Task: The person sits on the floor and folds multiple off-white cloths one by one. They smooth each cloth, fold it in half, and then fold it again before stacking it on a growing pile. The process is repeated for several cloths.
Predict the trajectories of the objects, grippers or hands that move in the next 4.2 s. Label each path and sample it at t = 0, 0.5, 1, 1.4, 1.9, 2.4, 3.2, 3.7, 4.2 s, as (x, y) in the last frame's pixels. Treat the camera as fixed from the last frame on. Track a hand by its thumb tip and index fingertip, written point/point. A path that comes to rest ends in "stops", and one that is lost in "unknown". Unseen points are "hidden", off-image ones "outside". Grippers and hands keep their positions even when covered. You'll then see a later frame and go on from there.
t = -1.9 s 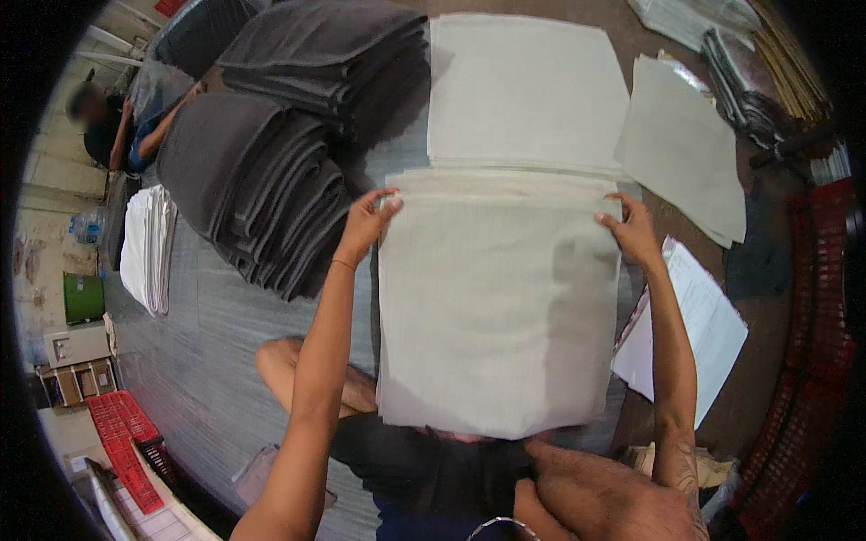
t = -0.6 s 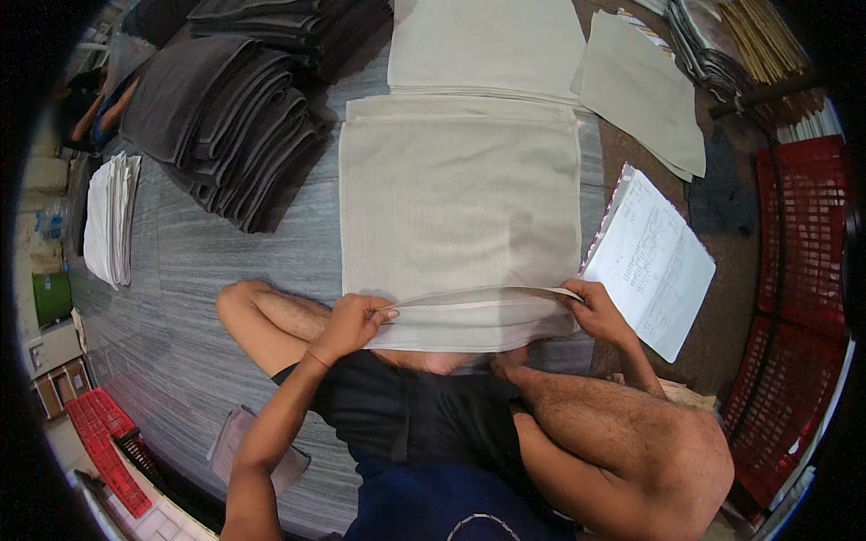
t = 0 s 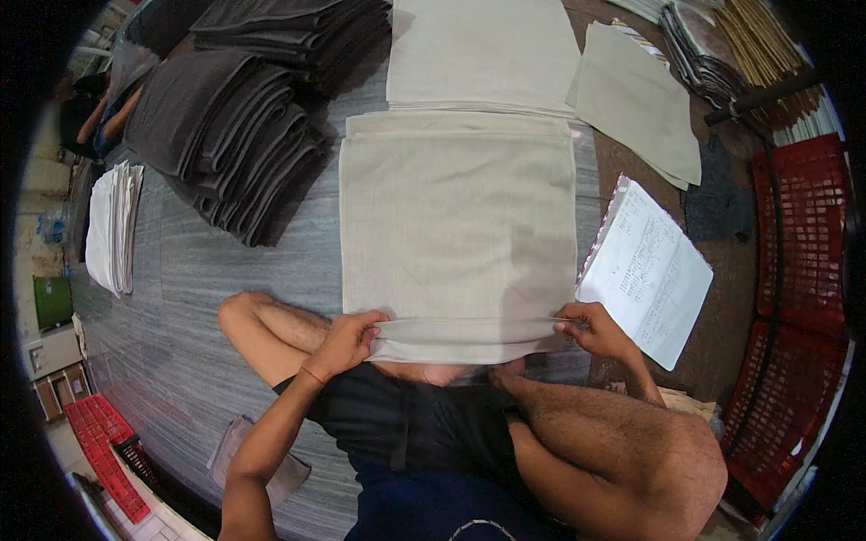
off-white cloth bunch: (459, 243) (456, 241) (458, 246) (460, 238) (459, 233) (462, 234) (461, 232) (457, 237) (489, 37)
left hand: (375, 332)/(383, 324) (361, 315)/(380, 312) (375, 349)/(385, 338) (371, 317)/(372, 315) (373, 309)/(372, 308) (374, 330)/(379, 320) (356, 336)/(365, 310) (339, 343)/(353, 328) unknown
right hand: (558, 328)/(555, 320) (567, 306)/(561, 291) (559, 351)/(556, 330) (535, 352)/(543, 324) (458, 353)/(452, 317) (463, 334)/(451, 320) (491, 335)/(472, 313) (565, 330)/(554, 311) unknown

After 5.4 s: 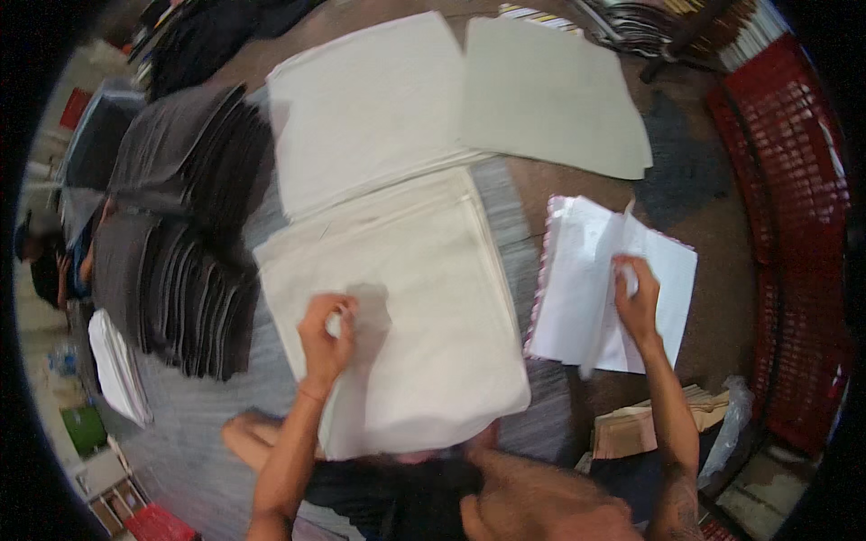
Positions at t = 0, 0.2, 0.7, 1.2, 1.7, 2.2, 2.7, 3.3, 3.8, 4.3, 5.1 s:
off-white cloth bunch: (399, 318) (399, 318) (399, 318) (413, 315) (413, 312) (411, 316) (408, 316) (409, 304) (412, 299) (406, 296) (405, 309)
left hand: (358, 308)/(354, 296) (385, 413)/(367, 379) (390, 443)/(381, 420) (413, 443)/(410, 426) (382, 407)/(379, 400) (368, 433)/(381, 423) (359, 429)/(373, 421) (329, 367)/(345, 357) (368, 369)/(357, 349) (343, 359)/(337, 356) (347, 434)/(349, 426)
right hand: (617, 281)/(616, 264) (502, 401)/(500, 377) (484, 419)/(474, 396) (453, 441)/(438, 422) (485, 393)/(459, 380) (510, 392)/(488, 386) (454, 420)/(444, 397) (465, 427)/(446, 415) (439, 356)/(431, 345) (507, 331)/(492, 320) (443, 378)/(424, 369)

